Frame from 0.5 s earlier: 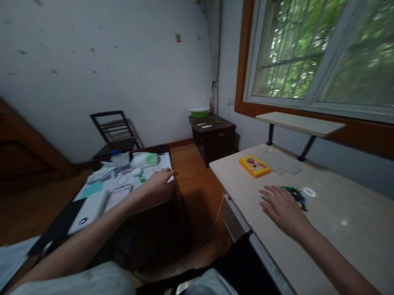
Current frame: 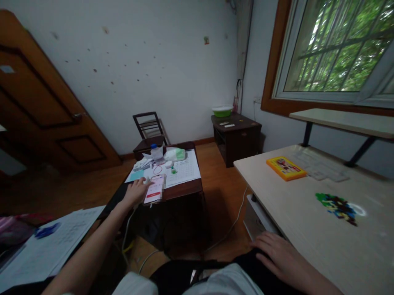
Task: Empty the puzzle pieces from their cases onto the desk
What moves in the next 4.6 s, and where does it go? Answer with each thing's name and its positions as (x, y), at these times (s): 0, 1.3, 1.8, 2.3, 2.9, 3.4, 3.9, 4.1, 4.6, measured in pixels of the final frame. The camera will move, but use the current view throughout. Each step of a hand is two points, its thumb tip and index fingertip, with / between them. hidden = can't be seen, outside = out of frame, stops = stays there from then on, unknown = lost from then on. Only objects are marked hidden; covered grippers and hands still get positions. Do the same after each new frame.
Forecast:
pile of colorful puzzle pieces: (337, 207) (337, 207) (337, 207) (337, 207) (337, 207) (328, 194) (323, 191) (324, 192) (338, 198)
right hand: (259, 253)/(251, 249) (257, 251)/(253, 250) (258, 251)/(252, 248) (260, 249)/(253, 248) outside unknown

